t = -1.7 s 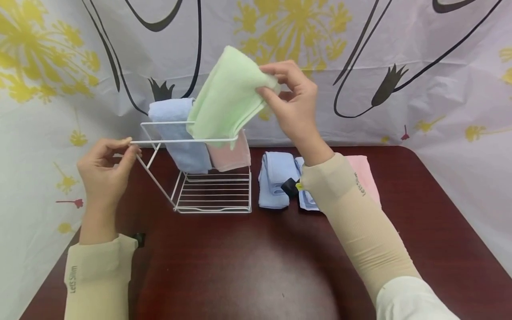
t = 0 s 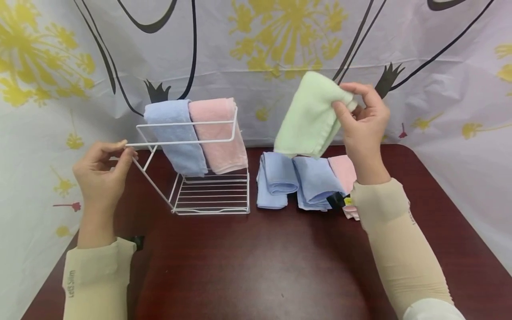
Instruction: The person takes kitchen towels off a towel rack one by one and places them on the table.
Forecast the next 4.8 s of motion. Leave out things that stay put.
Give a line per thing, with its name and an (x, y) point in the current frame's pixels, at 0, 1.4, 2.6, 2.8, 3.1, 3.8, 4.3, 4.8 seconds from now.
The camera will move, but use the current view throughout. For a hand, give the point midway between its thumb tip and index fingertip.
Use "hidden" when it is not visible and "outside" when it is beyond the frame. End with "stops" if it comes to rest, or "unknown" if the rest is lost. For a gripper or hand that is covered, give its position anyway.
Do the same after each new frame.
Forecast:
green towel: (312, 116) (283, 233) stops
right hand: (343, 94) (293, 196) (290, 194) (291, 189) (292, 181) (273, 149) (249, 115) (226, 97)

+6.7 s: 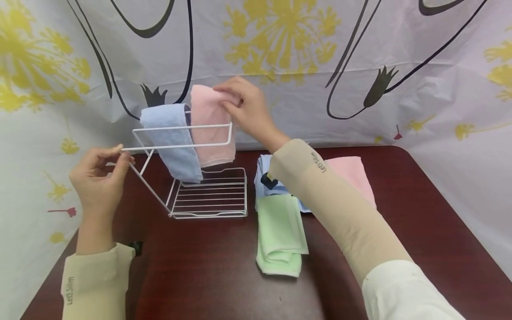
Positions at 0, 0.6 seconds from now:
pink towel: (213, 125) (225, 98)
right hand: (222, 94) (248, 69)

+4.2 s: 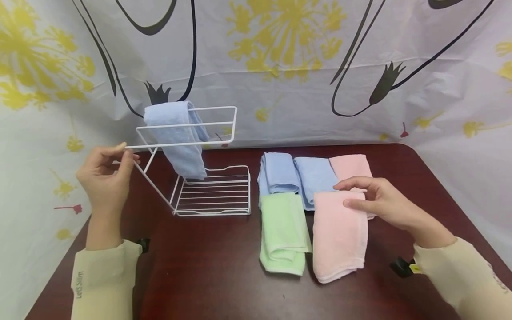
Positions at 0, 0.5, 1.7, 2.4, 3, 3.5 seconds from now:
right hand: (346, 196) (332, 192) (330, 195) (314, 171) (281, 137) (242, 106)

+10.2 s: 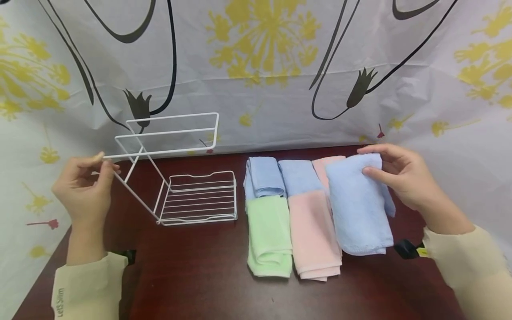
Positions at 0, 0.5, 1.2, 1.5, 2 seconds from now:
light blue towel: (359, 204) (365, 229) (357, 231) stops
right hand: (365, 162) (366, 189) (357, 191) stops

